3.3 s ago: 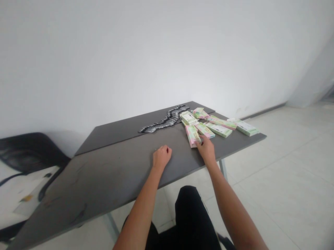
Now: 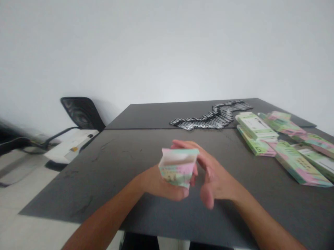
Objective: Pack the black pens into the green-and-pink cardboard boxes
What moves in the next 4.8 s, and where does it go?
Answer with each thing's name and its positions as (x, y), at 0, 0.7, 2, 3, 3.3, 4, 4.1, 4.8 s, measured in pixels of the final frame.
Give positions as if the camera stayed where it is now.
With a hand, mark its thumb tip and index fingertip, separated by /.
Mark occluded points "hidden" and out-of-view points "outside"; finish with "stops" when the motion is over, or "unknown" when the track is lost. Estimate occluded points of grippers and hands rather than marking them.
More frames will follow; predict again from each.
green-and-pink cardboard pen box: (178, 167) (145, 136) (152, 139) (154, 139) (163, 145) (181, 156) (181, 156) (177, 160)
black pen with clear barrel: hidden hidden hidden (179, 123) (198, 115) (220, 128) (217, 129) (219, 114)
left hand: (187, 183)/(184, 165) (146, 126)/(152, 129) (157, 132)/(162, 134) (159, 133)/(165, 135) (170, 142)/(176, 143) (189, 168)/(191, 166) (189, 168)/(191, 170) (188, 163)/(190, 159)
right hand: (200, 211)/(175, 145) (179, 132)/(182, 125) (182, 127)/(183, 123) (178, 125)/(182, 125) (193, 116)/(197, 124) (197, 140)/(194, 140) (193, 140)/(192, 141) (210, 118)/(208, 124)

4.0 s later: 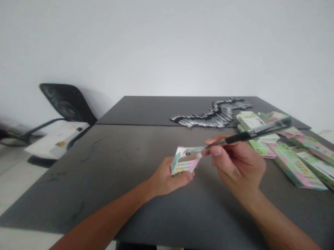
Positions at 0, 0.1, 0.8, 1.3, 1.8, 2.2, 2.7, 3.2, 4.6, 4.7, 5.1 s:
green-and-pink cardboard pen box: (186, 161) (186, 161) (180, 165) (174, 157) (179, 161) (178, 160) (182, 164) (189, 176) (157, 141) stops
black pen with clear barrel: (239, 138) (234, 137) (238, 121) (235, 139) (257, 124) (241, 131) (224, 128) (218, 134) hidden hidden hidden
left hand: (194, 176)/(195, 171) (194, 175)/(195, 175) (193, 169)/(194, 164) (185, 159)/(186, 154) (190, 168)/(191, 162) (189, 166)/(190, 160) (193, 172)/(193, 165) (201, 191)/(200, 186) (167, 137)/(168, 134) (166, 136)/(168, 134) (164, 136)/(168, 135)
right hand: (208, 148)/(205, 147) (204, 148)/(202, 149) (228, 125)/(222, 130) (258, 136)/(217, 130) (261, 118)/(239, 119) (226, 139)/(230, 116) (218, 137)/(216, 130) (209, 147)/(199, 134) (205, 131)/(205, 128) (197, 132)/(196, 130) (183, 127)/(184, 126)

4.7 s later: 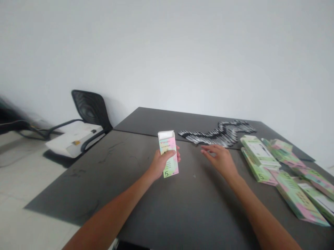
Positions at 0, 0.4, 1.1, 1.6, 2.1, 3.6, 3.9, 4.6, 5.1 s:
green-and-pink cardboard pen box: (169, 153) (168, 154) (168, 154) (173, 159) (187, 175) (191, 184) (192, 178) (187, 170) (177, 157)
black pen with clear barrel: hidden hidden hidden (193, 135) (233, 157) (204, 163) (207, 174) hidden hidden
left hand: (177, 151)/(178, 148) (175, 150)/(177, 149) (176, 150)/(178, 149) (181, 157)/(183, 156) (196, 183)/(195, 181) (203, 193)/(203, 185) (199, 189)/(200, 183) (193, 181)/(195, 173) (182, 163)/(183, 157)
right hand: (202, 150)/(202, 147) (189, 143)/(191, 141) (192, 142)/(194, 139) (195, 140)/(197, 142) (216, 163)/(210, 158) (207, 169)/(211, 150) (232, 169)/(229, 146) (229, 162)/(225, 143) (221, 151)/(225, 142)

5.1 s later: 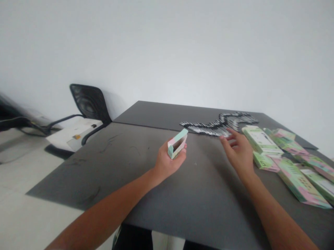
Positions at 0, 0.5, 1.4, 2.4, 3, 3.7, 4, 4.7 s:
green-and-pink cardboard pen box: (177, 144) (164, 134) (172, 138) (197, 167) (198, 171) (198, 175) (199, 175) (191, 168)
black pen with clear barrel: hidden hidden (201, 128) (270, 152) (230, 157) (221, 151) (231, 152) (228, 134)
left hand: (183, 150)/(184, 145) (171, 137)/(170, 135) (178, 143)/(179, 145) (201, 178)/(203, 176) (205, 184)/(205, 182) (209, 183)/(207, 181) (211, 185)/(208, 183) (205, 173)/(202, 166)
right hand: (222, 138)/(226, 130) (190, 132)/(193, 129) (201, 131)/(198, 134) (279, 147)/(254, 154) (220, 160)/(210, 162) (213, 154)/(210, 145) (237, 144)/(224, 147) (236, 140)/(235, 137)

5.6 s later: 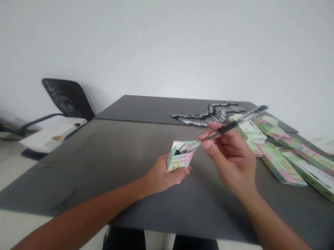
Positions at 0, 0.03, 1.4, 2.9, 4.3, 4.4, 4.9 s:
green-and-pink cardboard pen box: (181, 159) (181, 159) (175, 157) (150, 126) (172, 143) (173, 145) (176, 149)
black pen with clear barrel: (223, 130) (221, 131) (189, 146) hidden hidden hidden hidden
black pen with clear barrel: hidden hidden hidden hidden (207, 131) (207, 132) (194, 126)
left hand: (191, 171)/(188, 168) (191, 172)/(188, 169) (183, 168)/(186, 162) (156, 130)/(156, 128) (175, 150)/(176, 147) (177, 152)/(178, 148) (183, 159)/(184, 158)
right hand: (202, 142)/(207, 123) (200, 144)/(204, 126) (228, 142)/(225, 114) (187, 125)/(188, 123) (189, 137)/(189, 134) (188, 138)/(188, 136) (187, 139)/(186, 132)

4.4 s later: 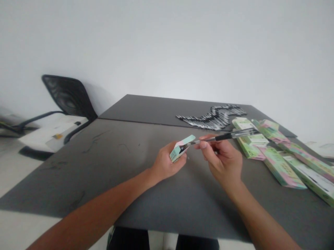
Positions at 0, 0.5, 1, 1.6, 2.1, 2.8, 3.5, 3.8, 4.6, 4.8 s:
green-and-pink cardboard pen box: (181, 149) (184, 152) (182, 159) (190, 162) (190, 161) (190, 156) (172, 148) (171, 148) (169, 146) (168, 147)
black pen with clear barrel: (219, 138) (204, 132) (194, 139) (209, 154) (205, 154) hidden hidden hidden hidden hidden
left hand: (185, 155)/(186, 151) (191, 163)/(192, 161) (195, 165)/(193, 164) (197, 174)/(197, 170) (194, 173)/(195, 163) (190, 171)/(191, 154) (180, 149)/(179, 143) (178, 147)/(177, 141) (175, 144)/(175, 138) (175, 144)/(174, 140)
right hand: (200, 144)/(199, 141) (198, 144)/(196, 137) (195, 146)/(197, 132) (209, 147)/(210, 146) (209, 148)/(216, 136) (202, 151)/(202, 148) (227, 127)/(230, 118) (214, 133)/(220, 124) (187, 126)/(189, 122) (186, 126)/(189, 122)

